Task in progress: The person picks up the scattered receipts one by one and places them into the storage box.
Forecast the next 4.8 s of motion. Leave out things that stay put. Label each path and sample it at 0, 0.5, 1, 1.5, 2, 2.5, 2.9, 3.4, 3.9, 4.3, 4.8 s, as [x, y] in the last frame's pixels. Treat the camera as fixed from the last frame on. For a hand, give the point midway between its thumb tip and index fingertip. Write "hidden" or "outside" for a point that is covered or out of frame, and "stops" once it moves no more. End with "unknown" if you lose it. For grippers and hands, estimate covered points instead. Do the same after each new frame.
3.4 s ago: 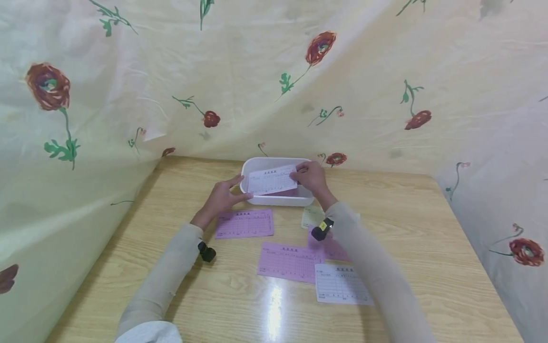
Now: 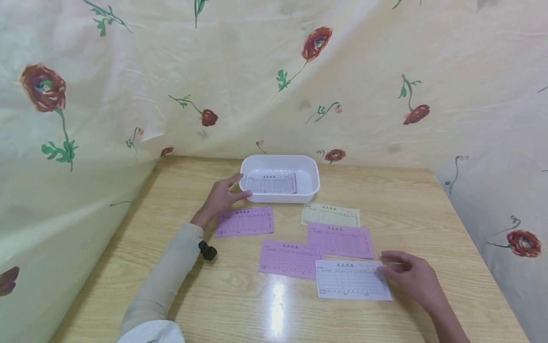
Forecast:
white receipt: [353, 280] [353, 280] [353, 281] [354, 273] [350, 252] [337, 228] [325, 212] [310, 195] [298, 177] [290, 168] [275, 175]
right hand: [389, 262] [386, 267] [387, 271] [388, 262] [388, 241] [377, 219] [364, 204] [348, 187] [334, 168] [324, 160] [307, 164]

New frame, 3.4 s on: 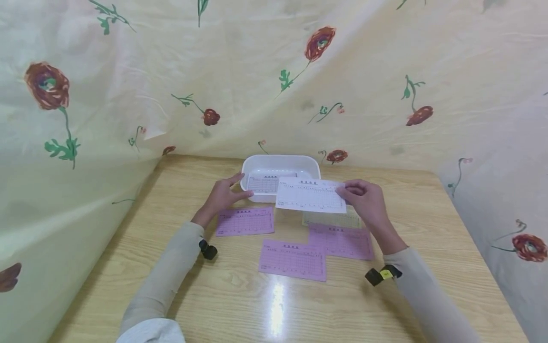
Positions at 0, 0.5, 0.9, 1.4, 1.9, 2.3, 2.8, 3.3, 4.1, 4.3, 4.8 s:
white receipt: [312, 195] [300, 177] [291, 168] [277, 175] [271, 178] [272, 185] stops
right hand: [349, 188] [336, 169] [326, 161] [309, 164] [301, 168] [303, 166] [321, 162] [336, 191] [333, 243] [332, 247] [330, 251]

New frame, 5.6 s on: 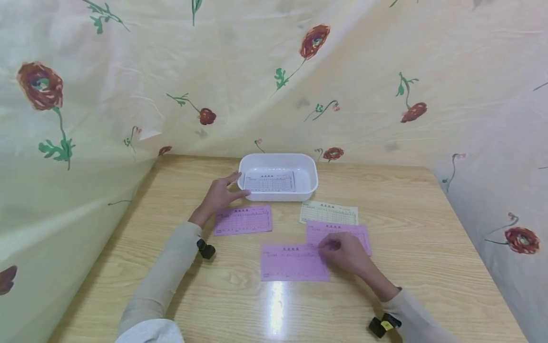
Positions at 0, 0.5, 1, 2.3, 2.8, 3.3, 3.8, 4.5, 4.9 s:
pink receipt: [295, 262] [297, 260] [304, 256] [304, 187] [292, 169] [280, 168] [270, 174] [269, 180] [270, 182]
right hand: [329, 252] [330, 245] [335, 237] [338, 175] [325, 158] [310, 157] [299, 162] [298, 162] [311, 154]

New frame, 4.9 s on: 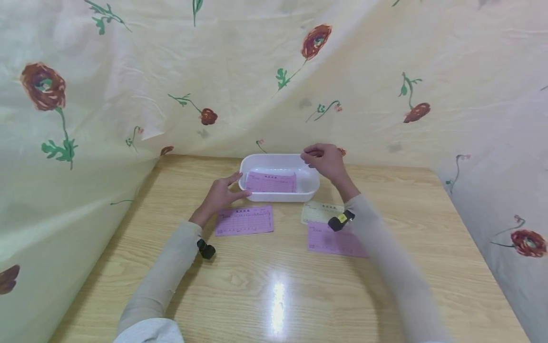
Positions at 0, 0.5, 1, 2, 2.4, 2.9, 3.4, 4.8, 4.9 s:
pink receipt: [335, 240] [335, 240] [335, 240] [335, 240] [339, 240] [338, 241] [333, 232] [313, 180] [309, 177]
right hand: [312, 154] [337, 169] [361, 201] [373, 229] [372, 233] [371, 233] [369, 225] [350, 176] [347, 173]

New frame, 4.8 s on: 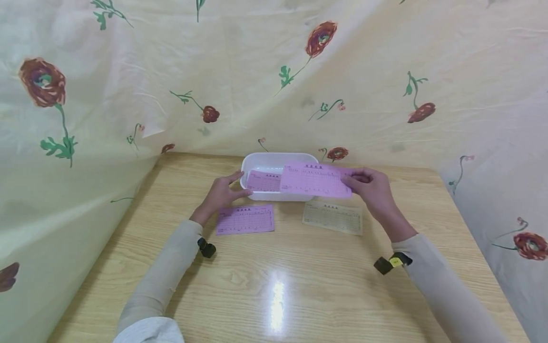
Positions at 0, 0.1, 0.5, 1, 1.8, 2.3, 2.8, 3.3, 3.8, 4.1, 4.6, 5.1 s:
pink receipt: [317, 181] [313, 178] [302, 165] [288, 164] [272, 174] [271, 178] stops
right hand: [353, 177] [350, 174] [337, 162] [320, 159] [302, 167] [299, 170] [306, 162] [333, 159] [359, 182] [368, 194] [370, 203] [368, 208]

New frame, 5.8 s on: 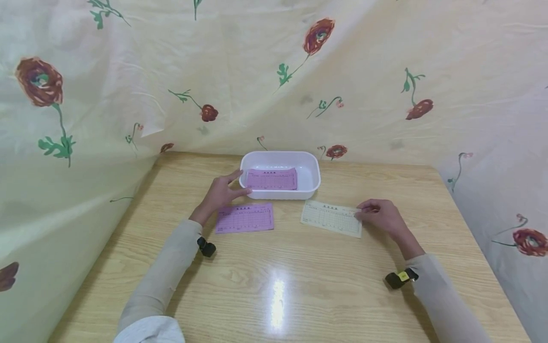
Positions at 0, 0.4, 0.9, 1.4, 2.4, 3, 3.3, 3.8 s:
pale yellow receipt: [331, 218] [332, 219] [336, 215] [339, 200] [319, 174] [300, 161] [291, 160] [278, 168]
right hand: [366, 212] [366, 212] [370, 205] [372, 198] [356, 168] [334, 154] [323, 154] [309, 161]

